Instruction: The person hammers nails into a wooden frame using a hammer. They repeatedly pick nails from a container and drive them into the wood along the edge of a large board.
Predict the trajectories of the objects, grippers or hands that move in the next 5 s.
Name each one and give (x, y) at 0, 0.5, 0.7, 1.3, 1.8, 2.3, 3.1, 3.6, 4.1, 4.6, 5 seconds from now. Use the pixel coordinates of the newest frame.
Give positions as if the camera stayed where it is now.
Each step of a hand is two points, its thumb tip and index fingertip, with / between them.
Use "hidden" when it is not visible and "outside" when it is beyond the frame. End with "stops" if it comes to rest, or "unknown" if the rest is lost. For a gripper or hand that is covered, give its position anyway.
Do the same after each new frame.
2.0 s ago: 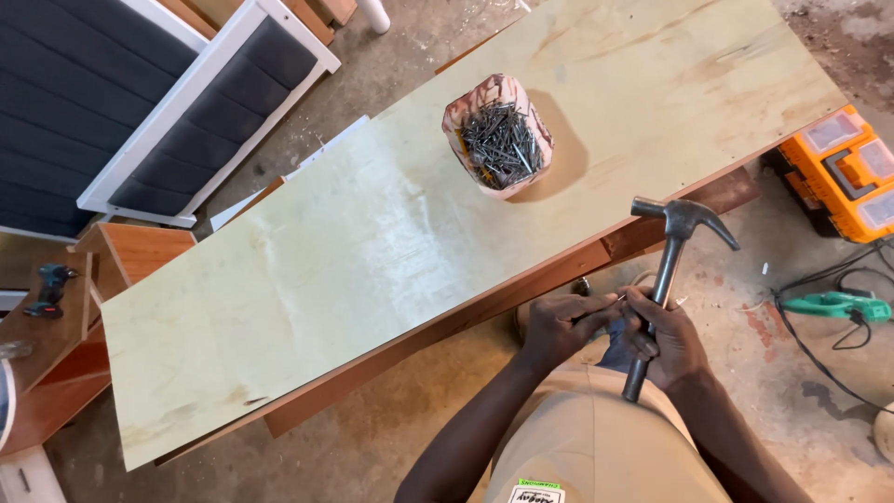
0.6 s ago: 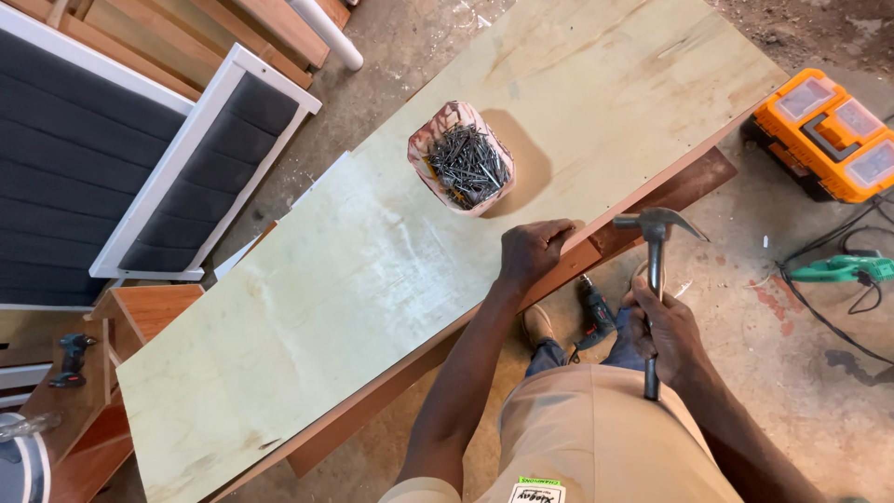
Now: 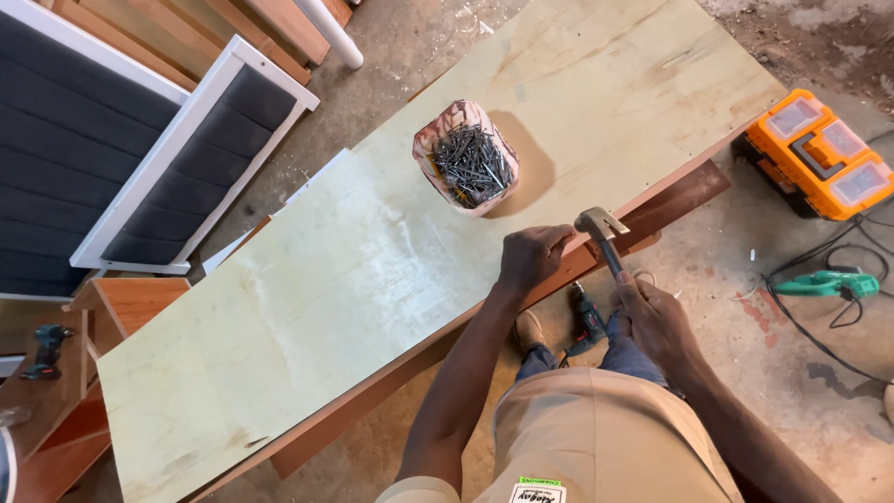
steel claw hammer: (605, 243) (619, 255) (609, 262) (604, 245) (634, 257) (600, 241) (573, 295) (601, 269) (599, 266) (597, 268) (610, 268)
small steel nail: hidden hidden hidden hidden hidden hidden hidden (594, 306) (583, 313) (556, 279) (537, 257)
left hand: (571, 236)/(574, 231) (572, 237)/(574, 234) (572, 237)/(574, 232) (552, 244)/(555, 238) (552, 244)/(556, 236) (536, 239)/(543, 237) (572, 293)/(594, 283) (586, 302)/(587, 306) (585, 312)/(582, 310) (552, 286)/(551, 280) (527, 262)/(530, 258)
right hand: (623, 272)/(613, 307) (632, 280)/(629, 326) (623, 284)/(630, 324) (618, 276)/(619, 317) (630, 282)/(625, 324) (604, 270)/(621, 307) (585, 329)/(604, 334) (590, 312)/(593, 314) (592, 311)/(600, 317) (587, 312)/(591, 311) (600, 316)/(609, 320)

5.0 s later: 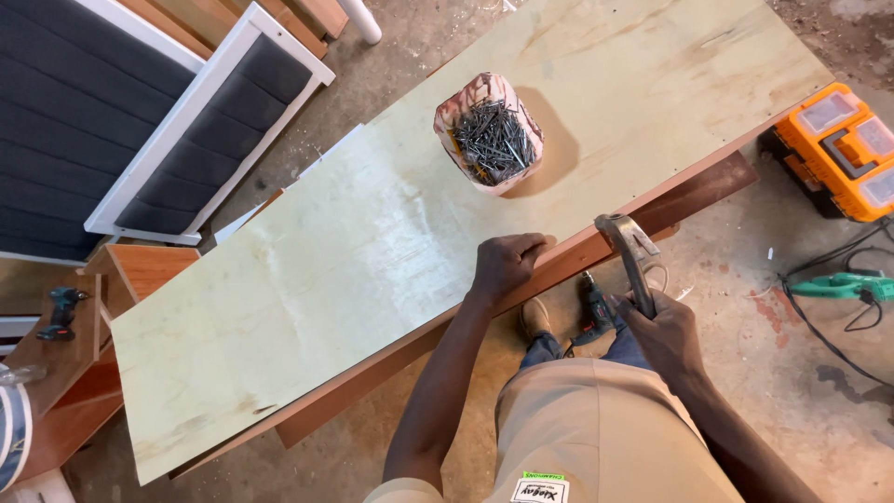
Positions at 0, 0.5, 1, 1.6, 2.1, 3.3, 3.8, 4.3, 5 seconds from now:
steel claw hammer: (629, 256) (588, 259) (592, 257) (569, 264) (567, 252) (499, 425) (439, 404) (487, 378) (553, 345)
small steel nail: hidden hidden hidden hidden hidden hidden hidden (438, 397) (488, 297)
left hand: (544, 245)/(547, 241) (547, 249)/(549, 243) (545, 249)/(547, 242) (497, 268)/(499, 260) (492, 269)/(497, 263) (492, 439)/(511, 441) (416, 392)/(433, 402) (430, 413)/(434, 399) (488, 303)/(484, 307)
right hand: (615, 303)/(624, 308) (608, 288)/(599, 320) (603, 286)/(606, 328) (586, 286)/(603, 314) (573, 278)/(592, 324) (489, 471)/(506, 481) (427, 444)/(430, 451) (452, 399)/(443, 441) (512, 363)/(508, 362)

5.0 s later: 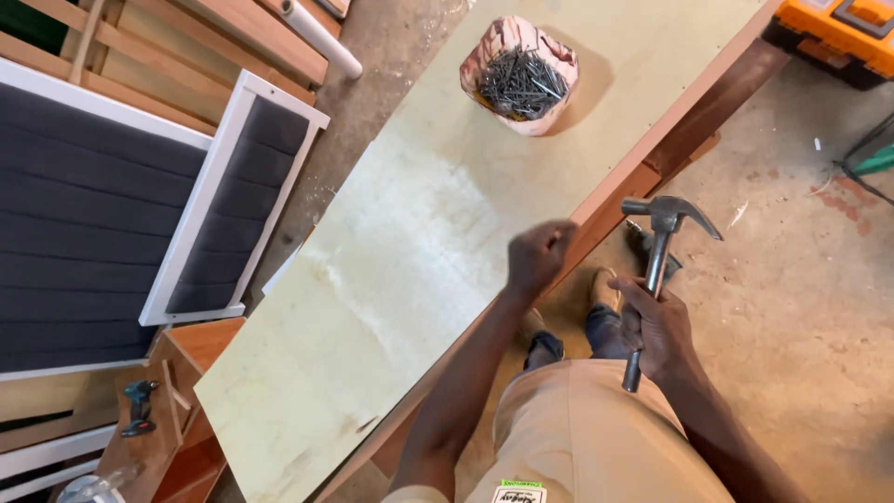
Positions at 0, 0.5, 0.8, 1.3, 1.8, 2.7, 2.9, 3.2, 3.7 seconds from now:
steel claw hammer: (659, 249) (647, 237) (618, 237) (605, 223) (608, 224) (662, 255) (646, 250) (601, 226) (616, 230)
small steel nail: (574, 225) (573, 209) (572, 207) (570, 208) (569, 209) hidden hidden hidden hidden
left hand: (577, 229)/(572, 237) (570, 215)/(569, 209) (569, 214)/(568, 208) (568, 213)/(567, 208) (569, 214)/(569, 209) (343, 190)/(343, 189) (341, 195)/(349, 195) (342, 195)/(345, 194) (338, 198)/(340, 201)
right hand: (622, 282)/(615, 285) (616, 272)/(616, 286) (602, 271)/(611, 295) (625, 244)/(610, 276) (626, 245)/(618, 285) (677, 276)/(669, 320) (661, 271)/(651, 316) (621, 250)/(611, 296) (629, 255)/(623, 300)

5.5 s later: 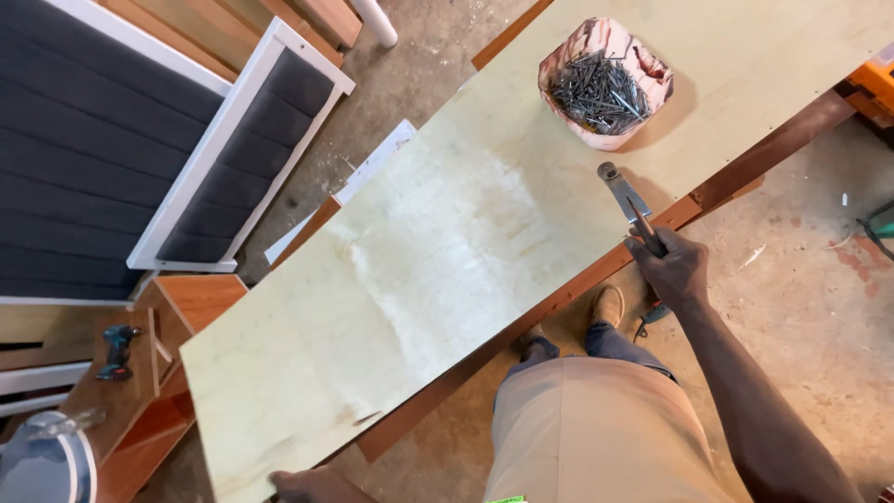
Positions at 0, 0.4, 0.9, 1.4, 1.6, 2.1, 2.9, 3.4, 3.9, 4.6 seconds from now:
steel claw hammer: (633, 210) (613, 214) (607, 219) (616, 208) (616, 207) (609, 224) (607, 222) (664, 220) (666, 251) (668, 249)
left hand: (264, 475)/(306, 466) (325, 423)/(343, 432) (325, 420)/(342, 442) (334, 420)/(354, 434) (333, 420)/(353, 443) (382, 417)/(392, 426) (621, 244)/(605, 253) (627, 240)/(622, 235) (621, 242)/(618, 237) (618, 240)/(617, 233)
right hand: (633, 240)/(638, 239) (631, 239)/(646, 244) (637, 225)/(635, 229) (635, 232)/(644, 235) (633, 233)/(642, 234) (631, 238)/(642, 232) (632, 242)/(635, 235) (677, 256)/(684, 269) (684, 278)/(692, 295) (691, 280)/(700, 308)

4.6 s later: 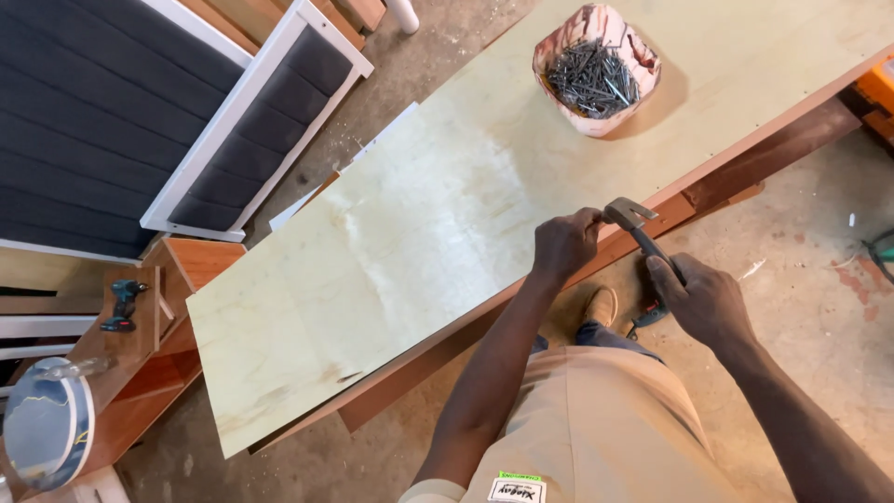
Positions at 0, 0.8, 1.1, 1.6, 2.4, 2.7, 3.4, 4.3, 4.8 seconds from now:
steel claw hammer: (638, 232) (645, 209) (617, 212) (619, 212) (646, 228) (643, 243) (648, 241) (661, 239) (652, 243)
left hand: (597, 226)/(597, 219) (223, 428)/(222, 448) (225, 429)/(231, 446) (209, 418)/(233, 442) (217, 417)/(240, 447) stops
right hand: (657, 262)/(665, 291) (642, 239)/(649, 270) (616, 241)/(626, 271) (622, 239)/(628, 271) (646, 255)/(647, 282) (643, 271)/(644, 300) (651, 271)/(644, 300) (646, 270)/(645, 295) (652, 273)/(647, 312)

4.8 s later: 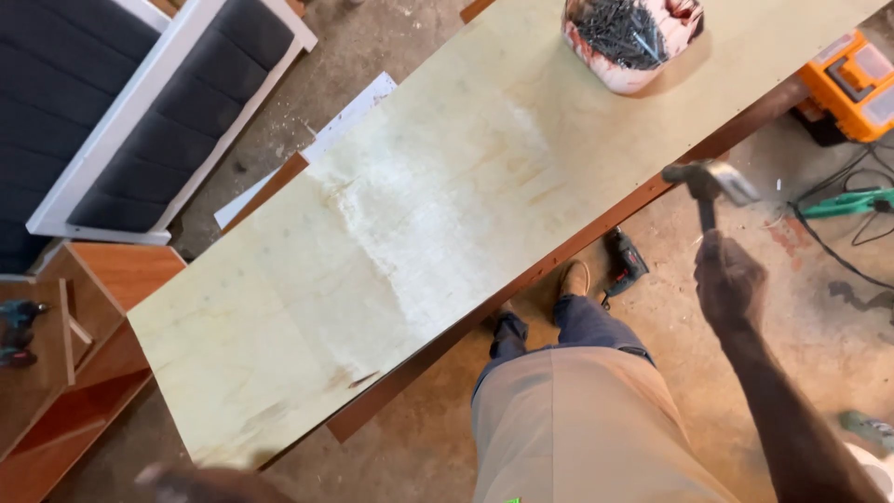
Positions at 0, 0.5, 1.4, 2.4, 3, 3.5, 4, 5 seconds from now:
steel claw hammer: (705, 201) (516, 327) (634, 284) (684, 268) (671, 272) (664, 279) (627, 232) (673, 235)
small steel nail: hidden hidden (624, 319) (561, 237) (587, 230) (583, 227) (582, 224) (584, 232)
right hand: (708, 232)/(698, 273) (539, 337)/(548, 329) (619, 327)/(630, 343) (667, 303)/(666, 307) (659, 305)/(659, 316) (680, 305)/(662, 331) (662, 261)/(649, 301) (701, 268)/(702, 304)

